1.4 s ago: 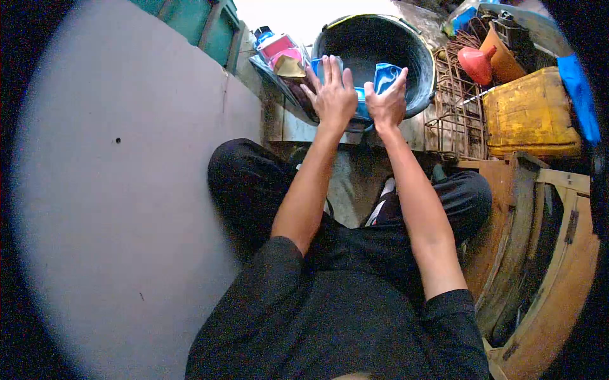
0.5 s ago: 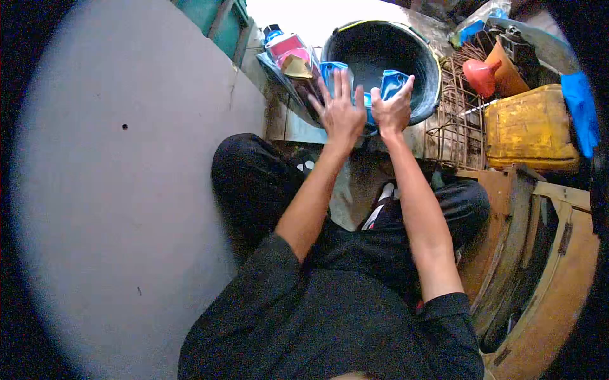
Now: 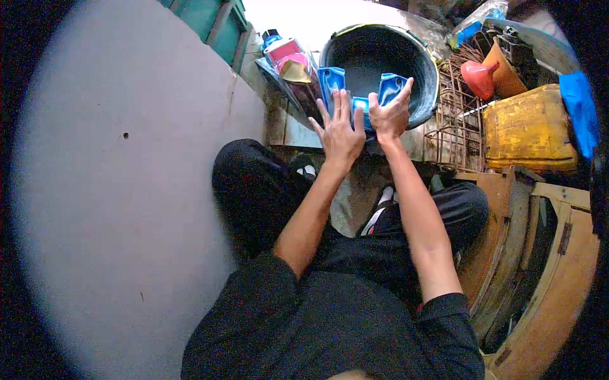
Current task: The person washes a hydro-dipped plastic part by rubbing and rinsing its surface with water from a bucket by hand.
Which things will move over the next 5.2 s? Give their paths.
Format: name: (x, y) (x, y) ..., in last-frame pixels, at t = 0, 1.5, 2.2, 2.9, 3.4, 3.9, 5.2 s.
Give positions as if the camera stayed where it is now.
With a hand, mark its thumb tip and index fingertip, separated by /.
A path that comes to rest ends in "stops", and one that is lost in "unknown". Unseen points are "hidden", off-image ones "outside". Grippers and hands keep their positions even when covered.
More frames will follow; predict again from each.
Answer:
left hand: (361, 109)/(341, 92) (364, 117)/(340, 96) (358, 104)/(334, 85) (359, 80)/(333, 64) (364, 117)/(341, 96) (363, 113)/(342, 93) (358, 89)/(335, 73)

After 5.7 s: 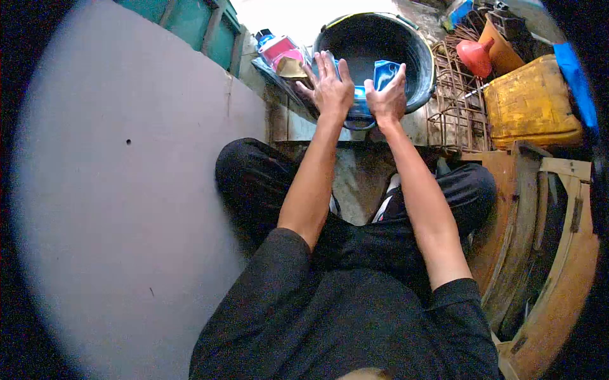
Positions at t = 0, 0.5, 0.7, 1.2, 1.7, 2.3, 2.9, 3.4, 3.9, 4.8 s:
small gray sandpaper sheet: hidden hidden hidden hidden hidden hidden hidden (351, 93) (332, 67) (343, 75)
left hand: (344, 66)/(322, 55) (342, 84)/(318, 73) (349, 103)/(326, 89) (348, 114)/(328, 97) (333, 91)/(313, 81) (329, 82)/(322, 76) (359, 109)/(356, 87) (362, 114)/(362, 91) (355, 83)/(336, 62) (364, 89)/(340, 68)
right hand: (369, 80)/(409, 63) (368, 80)/(408, 62) (368, 81)/(408, 62) (368, 79)/(405, 66) (367, 82)/(400, 75) (366, 82)/(395, 79) (366, 81)/(398, 76) (367, 81)/(403, 70) stops

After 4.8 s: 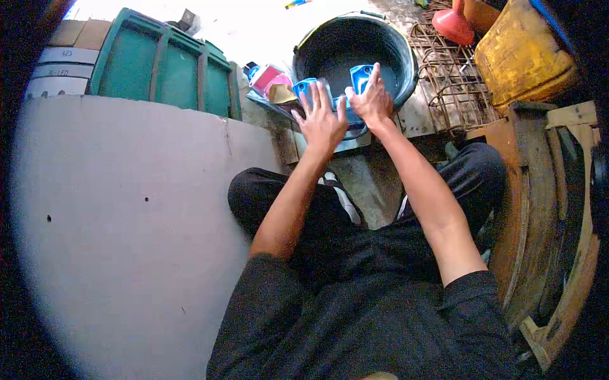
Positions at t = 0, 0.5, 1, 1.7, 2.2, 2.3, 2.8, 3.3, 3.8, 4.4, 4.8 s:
small gray sandpaper sheet: (321, 91) (316, 85) (321, 94) (313, 88) (316, 97) (309, 87) (317, 99) (316, 93) (311, 86) (306, 85) (311, 92)
left hand: (343, 99)/(317, 85) (343, 90)/(314, 77) (346, 100)/(317, 88) (338, 91)/(310, 80) (340, 101)/(313, 89) (332, 89)/(304, 80) (341, 101)/(315, 87) (338, 95)/(313, 82) (336, 88)/(305, 76) (329, 85)/(299, 80) (332, 86)/(300, 84)

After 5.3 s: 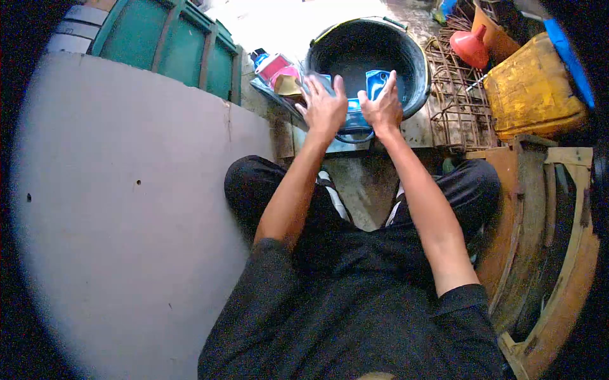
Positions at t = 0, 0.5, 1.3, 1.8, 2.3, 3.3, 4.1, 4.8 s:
blue marbled U-shaped plastic part: (353, 112) (352, 112) (354, 111) (354, 110) (351, 112) (346, 111) (356, 85) (356, 92)
small gray sandpaper sheet: (319, 85) (313, 79) (329, 99) hidden hidden (354, 97) (370, 85) (370, 80)
left hand: (339, 78)/(308, 77) (335, 71)/(300, 73) (354, 99)/(311, 87) (351, 111)/(319, 96) (370, 114)/(351, 82) (355, 104)/(338, 68) (343, 69)/(336, 63) (343, 98)/(340, 101)
right hand: (363, 92)/(398, 70) (361, 94)/(398, 72) (362, 92)/(397, 71) (363, 92)/(397, 70) (374, 79)/(397, 69) (358, 129)/(365, 108) (383, 78)/(385, 64) (370, 85)/(370, 84)

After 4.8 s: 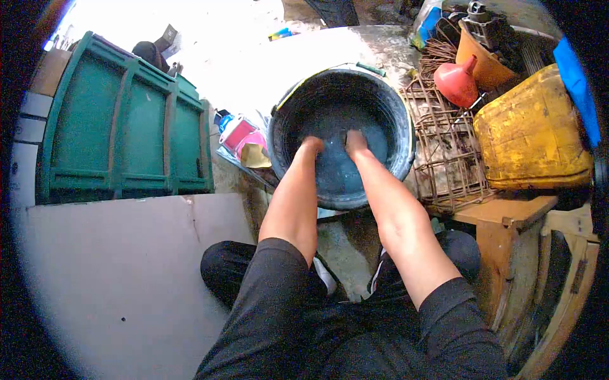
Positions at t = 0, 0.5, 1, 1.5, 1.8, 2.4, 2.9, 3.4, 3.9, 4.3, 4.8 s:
blue marbled U-shaped plastic part: (330, 155) (331, 153) (336, 162) (307, 189) (306, 187) (307, 192) (309, 191) stops
small gray sandpaper sheet: (345, 143) (346, 133) (369, 126) (368, 155) (370, 153) (371, 155) (367, 153) (369, 147) (334, 157) (331, 154) (332, 159)
left hand: (319, 148)/(317, 151) (325, 144)/(321, 147) (319, 152)/(319, 154) (262, 173)/(276, 177) (273, 172)/(276, 182) (319, 177)/(305, 161) (328, 177)/(320, 175) (321, 168)/(308, 159) (311, 169)/(309, 166) (307, 167)/(303, 160) (292, 173)/(269, 155)
right hand: (346, 141)/(346, 137) (336, 132)/(348, 130) (374, 129)/(382, 120) (378, 152)/(380, 140) (383, 152)/(383, 139) (381, 154)/(380, 138) (379, 152)/(376, 135) (382, 147)/(376, 128) (333, 177)/(326, 158) (319, 172)/(327, 140) (317, 178)/(328, 145)

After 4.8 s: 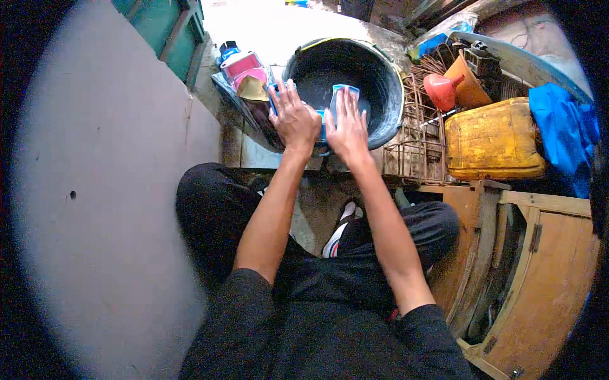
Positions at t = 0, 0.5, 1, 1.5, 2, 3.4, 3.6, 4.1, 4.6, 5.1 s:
small gray sandpaper sheet: (344, 102) (343, 112) (344, 105) (345, 98) (346, 91) (349, 90) (346, 103) (346, 104) (346, 101) (346, 98)
right hand: (326, 113)/(343, 90) (321, 127)/(340, 101) (322, 134)/(336, 108) (321, 120)/(334, 96) (326, 99)/(346, 79) (334, 94)/(347, 78) (327, 113)/(340, 92) (330, 112)/(342, 91) (325, 117)/(336, 97) (329, 108)/(340, 91)

